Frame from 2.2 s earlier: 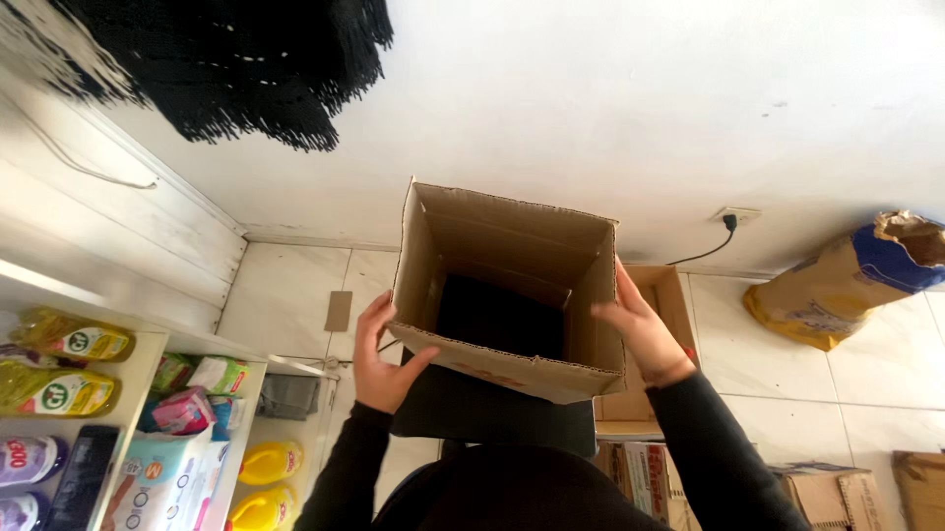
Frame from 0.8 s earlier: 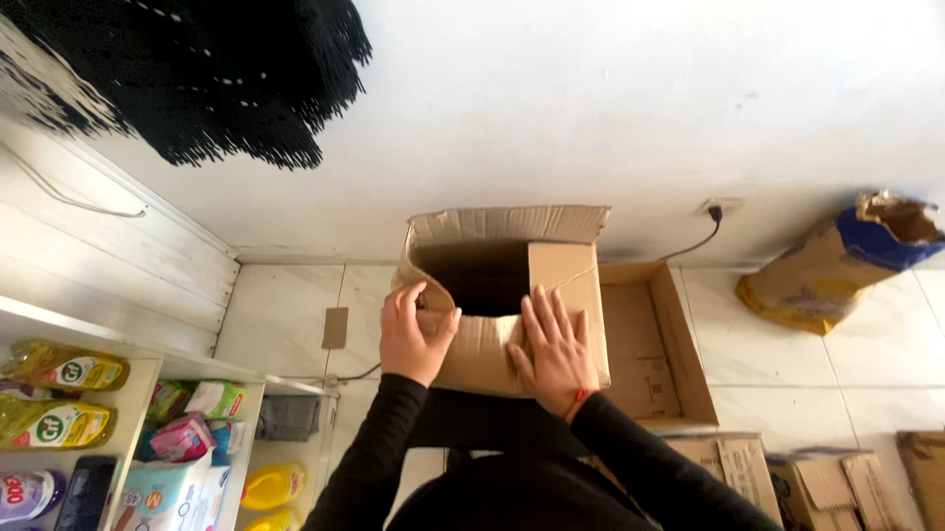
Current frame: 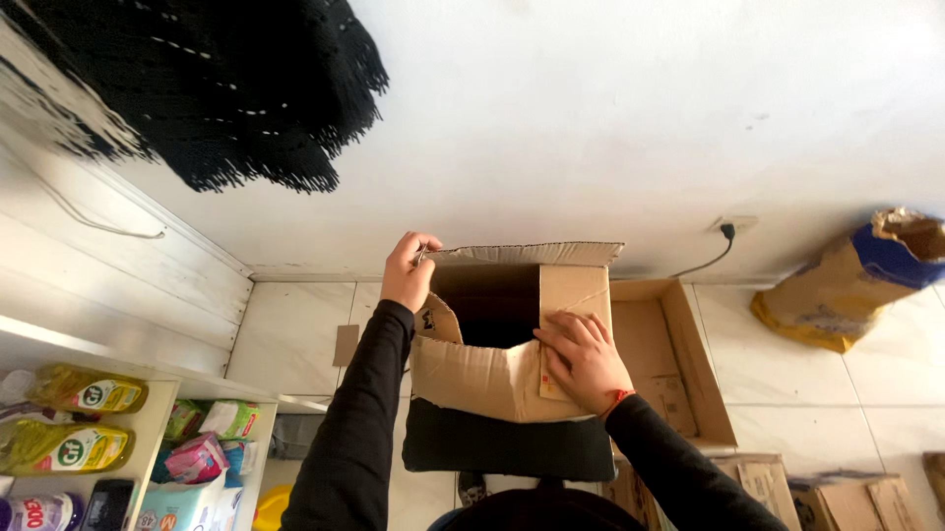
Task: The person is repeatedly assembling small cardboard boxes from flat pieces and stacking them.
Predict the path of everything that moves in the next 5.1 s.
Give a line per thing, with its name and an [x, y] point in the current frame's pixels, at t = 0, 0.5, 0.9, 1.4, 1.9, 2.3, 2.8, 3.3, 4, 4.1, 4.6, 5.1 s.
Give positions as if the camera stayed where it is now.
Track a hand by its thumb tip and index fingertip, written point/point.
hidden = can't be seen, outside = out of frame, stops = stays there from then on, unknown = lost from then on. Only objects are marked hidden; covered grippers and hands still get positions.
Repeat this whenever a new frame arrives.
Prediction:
cardboard box with red printed tape: [511, 332] [513, 342] [521, 337] [526, 341] [528, 346] [529, 349] [522, 347] [529, 342] [528, 318] [525, 333] [519, 336] [518, 341]
left hand: [429, 265]/[440, 249] [457, 259]/[452, 279] [500, 263]/[479, 295] [505, 271]/[478, 303] [495, 267]/[476, 299] [505, 274]/[485, 304] [509, 283]/[486, 266] [477, 324]/[449, 306] [460, 381]/[425, 355] [460, 400]/[414, 377] [457, 385]/[445, 349] [441, 385]/[446, 380]
right hand: [546, 354]/[537, 337] [546, 359]/[547, 312] [543, 366]/[537, 316] [545, 360]/[537, 308] [546, 363]/[520, 322] [521, 349]/[486, 328] [541, 336]/[539, 316] [599, 344]/[608, 296] [603, 398]/[629, 366] [606, 428]/[607, 438] [589, 402]/[598, 352] [629, 410]/[608, 410]

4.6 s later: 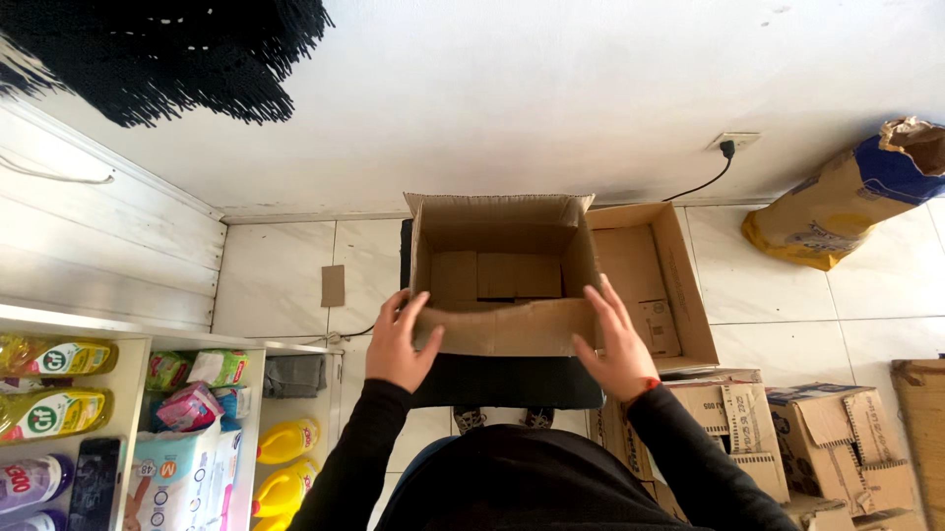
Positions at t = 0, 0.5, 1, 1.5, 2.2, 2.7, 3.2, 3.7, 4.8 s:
cardboard box with red printed tape: [502, 276] [502, 281] [507, 291] [516, 307] [528, 302] [508, 299] [507, 295] [509, 300] [537, 311]
left hand: [438, 330]/[424, 293] [422, 330]/[427, 325] [443, 337]/[444, 317] [492, 350]/[483, 315] [479, 274]/[536, 218] [487, 271]/[497, 233] [492, 217]/[529, 218] [519, 278]/[515, 276] [482, 260]/[466, 258]
right hand: [576, 341]/[586, 290] [616, 345]/[595, 345] [518, 360]/[514, 332] [576, 333]/[591, 284] [554, 336]/[623, 291] [512, 279]/[556, 237] [560, 258]/[575, 237] [533, 260]/[542, 235] [596, 386]/[619, 374]

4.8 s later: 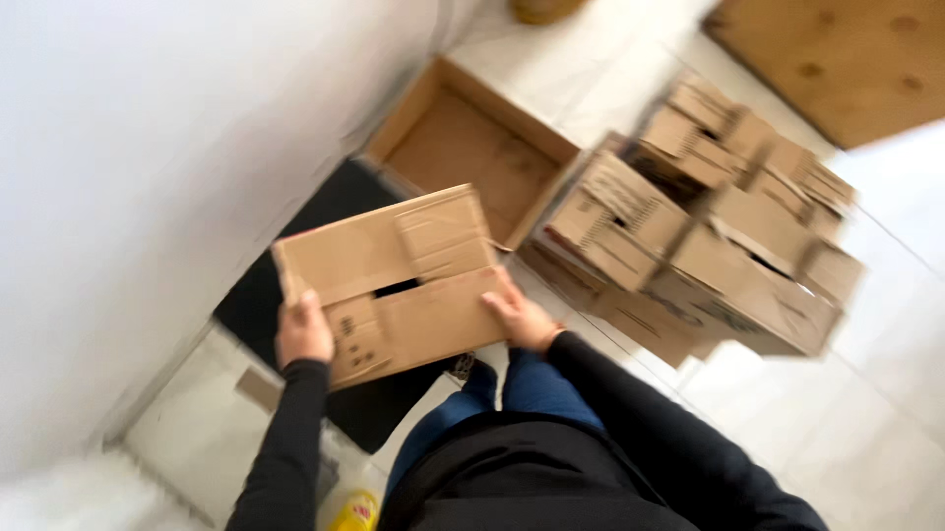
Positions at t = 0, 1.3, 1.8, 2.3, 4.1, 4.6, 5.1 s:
cardboard box with red printed tape: [391, 285] [928, 257] [874, 258] [873, 256] hidden hidden hidden
cardboard box with round stamp and QR code: [465, 159] [465, 159] [465, 159] [465, 159] [467, 168] [465, 163] [464, 135]
left hand: [304, 293]/[296, 299] [862, 208]/[791, 177] [801, 234]/[747, 205] [810, 237]/[750, 200] unknown
right hand: [487, 298]/[498, 267] outside [921, 346]/[936, 337] [941, 337]/outside [540, 204]/[545, 202] [523, 191]/[539, 209] [520, 155]/[526, 162]

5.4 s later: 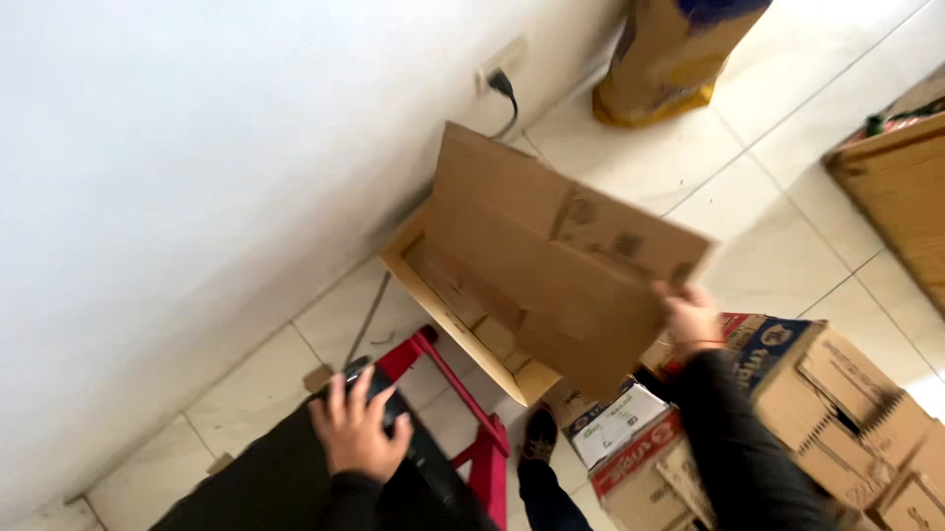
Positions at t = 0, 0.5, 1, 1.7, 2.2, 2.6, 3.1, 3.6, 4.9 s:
cardboard box with round stamp and QR code: [554, 258] [438, 300] outside outside outside outside outside outside outside
left hand: [404, 420]/[391, 387] outside outside outside outside outside outside outside outside
right hand: [657, 285]/[660, 285] [740, 409]/[735, 378] outside outside outside outside outside outside [381, 518]/[397, 455]

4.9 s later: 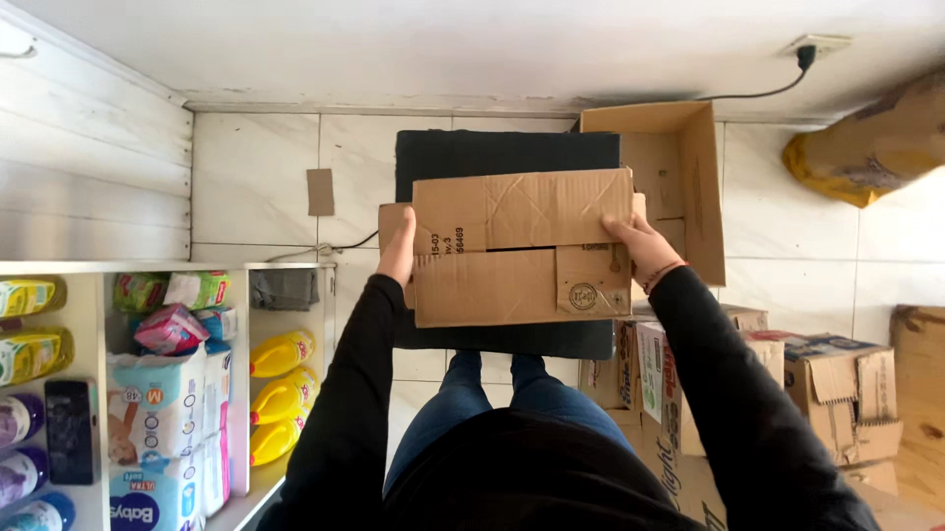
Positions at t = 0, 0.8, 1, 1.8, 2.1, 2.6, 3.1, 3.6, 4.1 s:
cardboard box with round stamp and QR code: [521, 248] [519, 232] [529, 238] [520, 223] [518, 228] [515, 227] [513, 222] [506, 220] [491, 244]
left hand: [415, 204]/[408, 213] [426, 294]/[391, 269] [428, 292]/[397, 250] [557, 292]/[552, 231] [573, 312]/[577, 240] [555, 331]/[570, 328] [577, 309]/[586, 283] [584, 297]/[561, 284] [515, 286]/[513, 255]
right hand: [604, 221]/[630, 199] [615, 329]/[619, 300] [620, 308]/[671, 257] [616, 324]/[622, 250] [633, 303]/[632, 266] [608, 286]/[616, 256] [619, 245]/[641, 186] [600, 231]/[592, 235] [572, 244]/[585, 199]

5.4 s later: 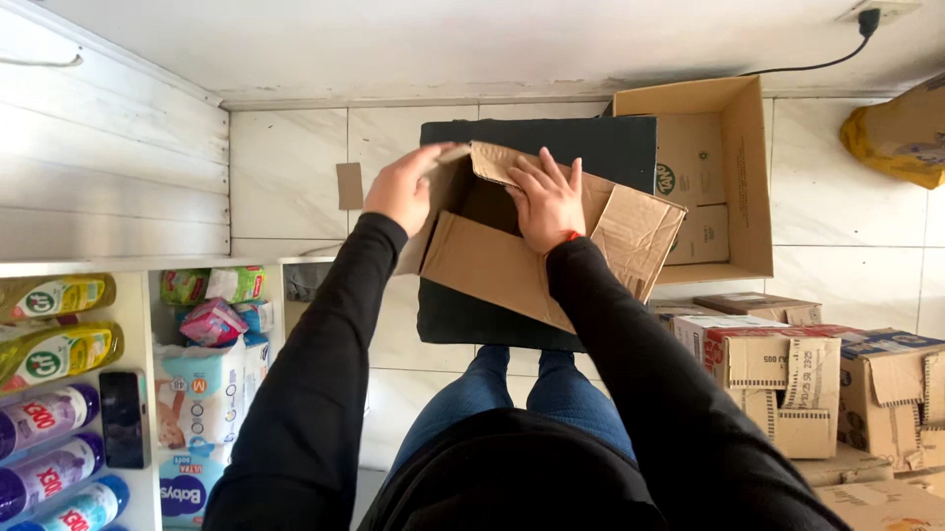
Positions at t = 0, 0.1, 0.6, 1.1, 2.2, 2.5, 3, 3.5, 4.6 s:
cardboard box with round stamp and QR code: [543, 236] [551, 238] [552, 236] [553, 247] [911, 460] outside [879, 421] outside hidden
left hand: [425, 180]/[451, 145] [434, 194]/[467, 194] [521, 244]/[475, 199] [457, 221]/[421, 205] [750, 398]/[716, 360] [813, 461]/[796, 427] [748, 432]/[712, 388] [604, 283]/[590, 253] unknown
right hand: [505, 187]/[509, 170] [510, 179]/[518, 178] [503, 206]/[496, 171] [627, 224]/[658, 185] outside outside [903, 414]/[932, 402] [798, 234]/[821, 216] [717, 263]/[701, 277]

